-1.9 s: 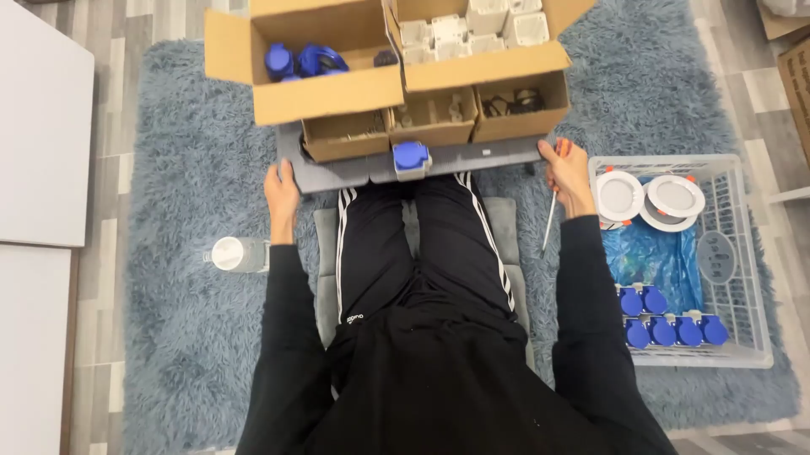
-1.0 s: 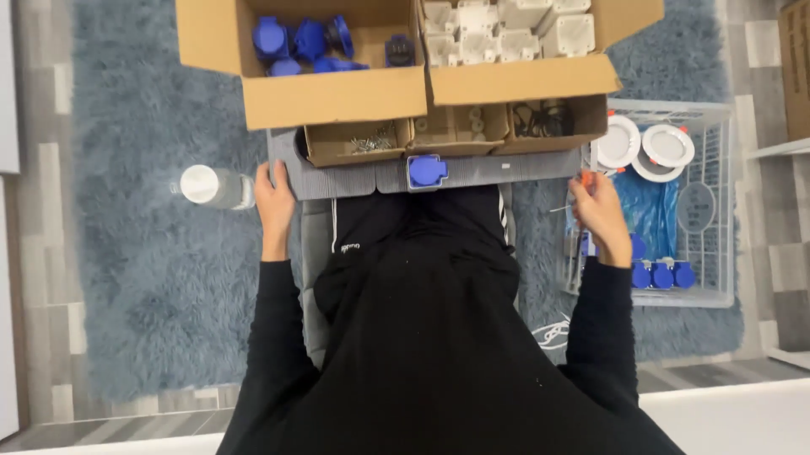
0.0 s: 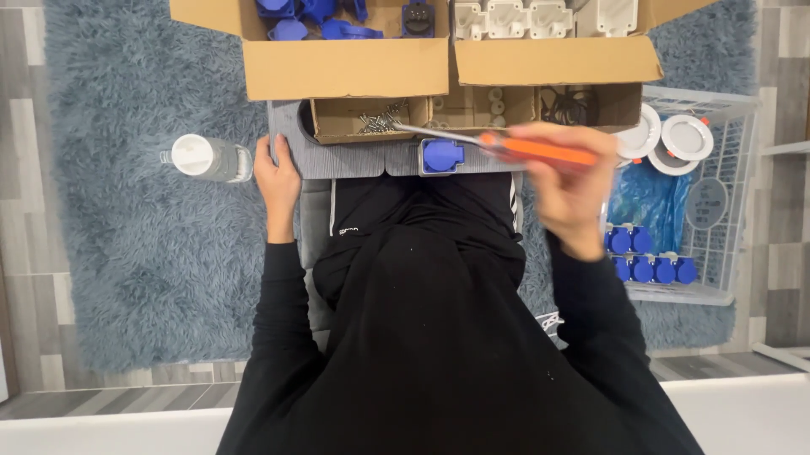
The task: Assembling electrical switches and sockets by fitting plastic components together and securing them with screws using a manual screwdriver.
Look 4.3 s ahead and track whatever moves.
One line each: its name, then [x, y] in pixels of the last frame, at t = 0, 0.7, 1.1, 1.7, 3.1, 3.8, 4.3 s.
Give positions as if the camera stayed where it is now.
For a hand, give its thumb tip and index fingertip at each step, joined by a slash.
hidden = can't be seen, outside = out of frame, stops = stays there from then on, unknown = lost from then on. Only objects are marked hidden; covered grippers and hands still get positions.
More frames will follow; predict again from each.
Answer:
orange-handled screwdriver: [513, 147] [454, 113] [500, 115] [513, 155] [524, 165] [582, 171] [564, 162]
small metal screw: hidden hidden [384, 93] [385, 128] [393, 158] [444, 196] [465, 175]
left hand: [281, 135]/[286, 137] [286, 131]/[288, 131] [256, 124]/[243, 113] [391, 129]/[387, 119] [385, 158]/[388, 150] [443, 205]/[444, 178] [451, 186]/[451, 162]
right hand: [531, 158]/[558, 135] [457, 116]/[474, 100] [535, 123]/[555, 110] [555, 166]/[568, 156] [579, 171]/[595, 146] [620, 169]/[681, 138] [579, 164]/[634, 134]

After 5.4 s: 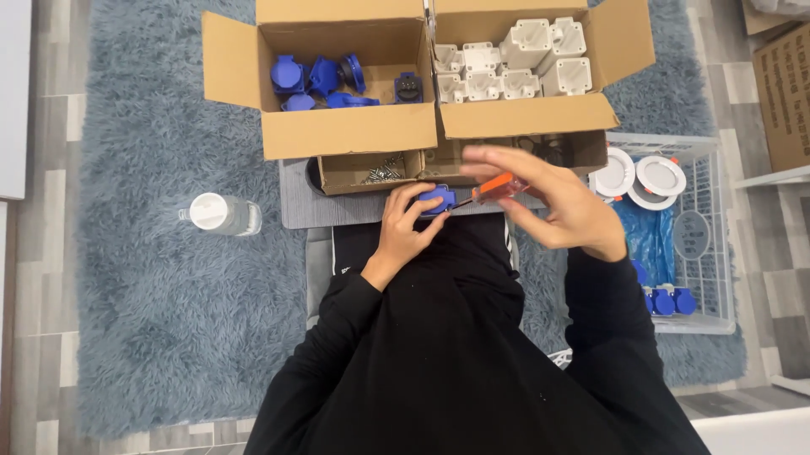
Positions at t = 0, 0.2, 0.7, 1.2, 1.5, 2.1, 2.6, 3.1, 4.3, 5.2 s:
orange-handled screwdriver: [491, 190] [484, 192] [485, 193] [484, 194] [483, 191] [482, 190] [485, 195] [481, 201] [469, 193] [442, 162]
right hand: [501, 197]/[482, 155] [481, 199]/[478, 164] [490, 201]/[466, 144] [459, 188]/[462, 162] [487, 200]/[462, 147] [452, 202]/[466, 149] [466, 197]/[460, 165] [489, 210]/[457, 166] [459, 197]/[448, 161] [439, 164]/[455, 147]

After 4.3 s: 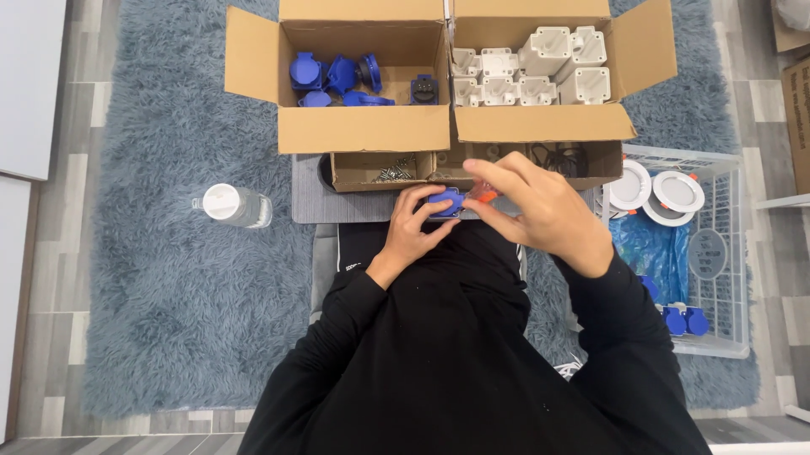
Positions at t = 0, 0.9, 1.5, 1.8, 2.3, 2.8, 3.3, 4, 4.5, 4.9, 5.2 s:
orange-handled screwdriver: [482, 193] [456, 162] [483, 166] [527, 187] [524, 207] [526, 212] [530, 214] [468, 220] [404, 189] [422, 187] [441, 187]
small metal screw: hidden hidden [430, 157] [417, 172] [404, 205] [407, 210] [407, 212] hidden hidden hidden hidden
left hand: [457, 217]/[452, 202] [459, 218]/[454, 202] [458, 217]/[454, 201] [412, 189]/[400, 168] [404, 206]/[407, 198] [407, 213]/[409, 207] [404, 215]/[409, 207] [465, 227]/[477, 204] [419, 198]/[397, 164] [434, 196]/[420, 163] [461, 197]/[458, 169]
right hand: [471, 197]/[463, 161] [454, 164]/[470, 148] [479, 170]/[503, 154] [547, 193]/[576, 181] [569, 207]/[592, 195] [571, 214]/[595, 202] [565, 216]/[593, 205] [449, 231]/[469, 189] [442, 221]/[458, 192] [438, 212]/[448, 195] [440, 214]/[451, 197]

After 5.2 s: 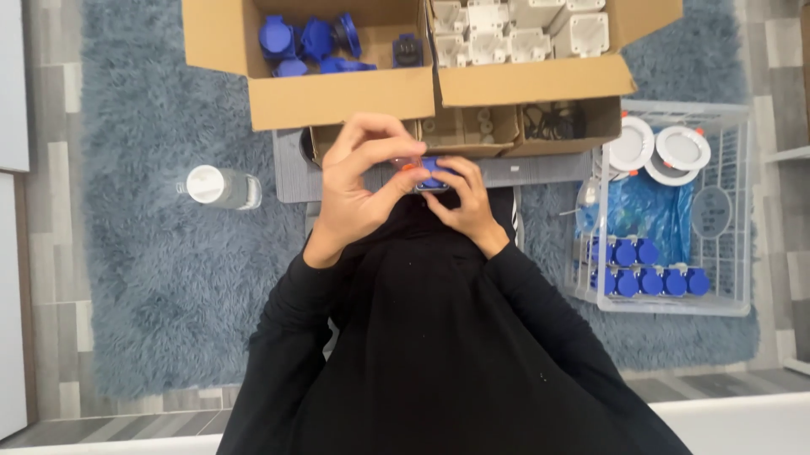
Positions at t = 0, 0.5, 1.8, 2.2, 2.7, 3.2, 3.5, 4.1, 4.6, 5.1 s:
orange-handled screwdriver: [408, 164] [417, 165] [428, 176] [429, 179] [431, 183] [428, 188] [434, 183] [430, 180] [428, 191] [430, 191]
left hand: [430, 174]/[425, 143] [431, 173]/[440, 140] [428, 178]/[453, 154] [434, 180]/[455, 157] [426, 183]/[456, 159] [447, 204]/[455, 162] [427, 186]/[453, 165] [427, 184]/[452, 160] [434, 194]/[453, 170] [440, 195]/[456, 168]

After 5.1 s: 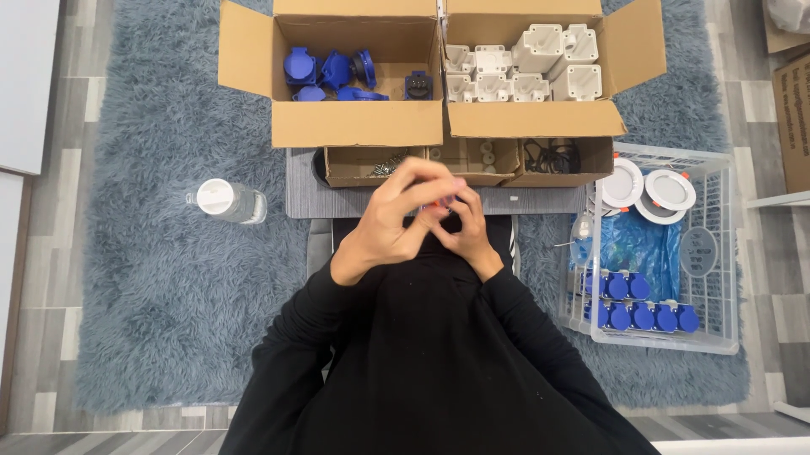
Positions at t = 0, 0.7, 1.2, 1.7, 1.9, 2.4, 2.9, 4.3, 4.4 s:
orange-handled screwdriver: [440, 202] [445, 205] [350, 147] [357, 148] [356, 149] [307, 167] [306, 174] [344, 214] [345, 214]
blue-lidded socket with white base: [445, 206] [435, 193] [436, 194] [435, 195] [435, 196] [436, 195] [434, 201] stops
small metal screw: hidden hidden hidden hidden hidden hidden [395, 157] [446, 222] [444, 222]
left hand: [449, 207]/[465, 182] [449, 211]/[469, 184] [383, 162]/[349, 124] [374, 152]/[349, 131] [374, 153]/[348, 130] [326, 174]/[252, 158] [318, 178]/[240, 165] [354, 225]/[275, 194] [357, 225]/[275, 193]
right hand: [428, 214]/[443, 198] [433, 212]/[446, 206] [430, 211]/[438, 195] [428, 212]/[436, 197] [428, 213]/[436, 198] [435, 212]/[438, 195] [428, 216]/[432, 200] [449, 227]/[453, 220] [448, 227]/[450, 221]

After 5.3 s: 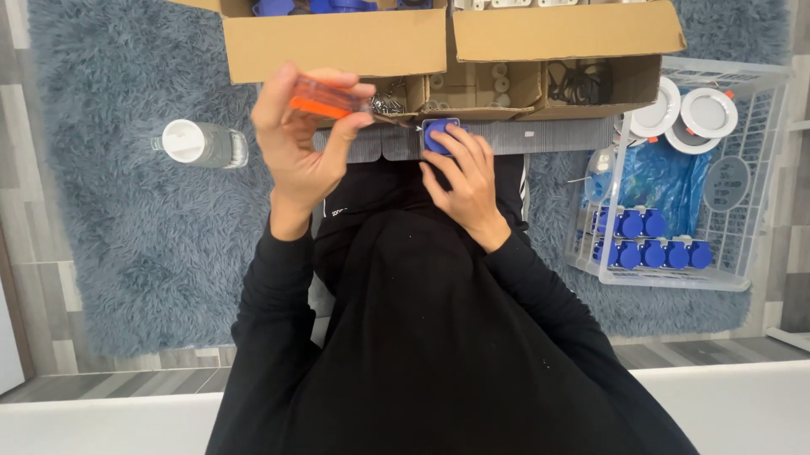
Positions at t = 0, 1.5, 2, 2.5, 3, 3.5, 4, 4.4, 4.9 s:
orange-handled screwdriver: [337, 106] [426, 86] [430, 81] [429, 90] [435, 100] [437, 97] [436, 90] stops
left hand: [369, 118]/[294, 70] [449, 104]/[452, 51] [446, 97]/[451, 40] [429, 89]/[458, 48] [440, 96]/[470, 55] [460, 119]/[465, 61] [451, 106]/[463, 55] [451, 106]/[462, 54] [443, 95]/[467, 45]

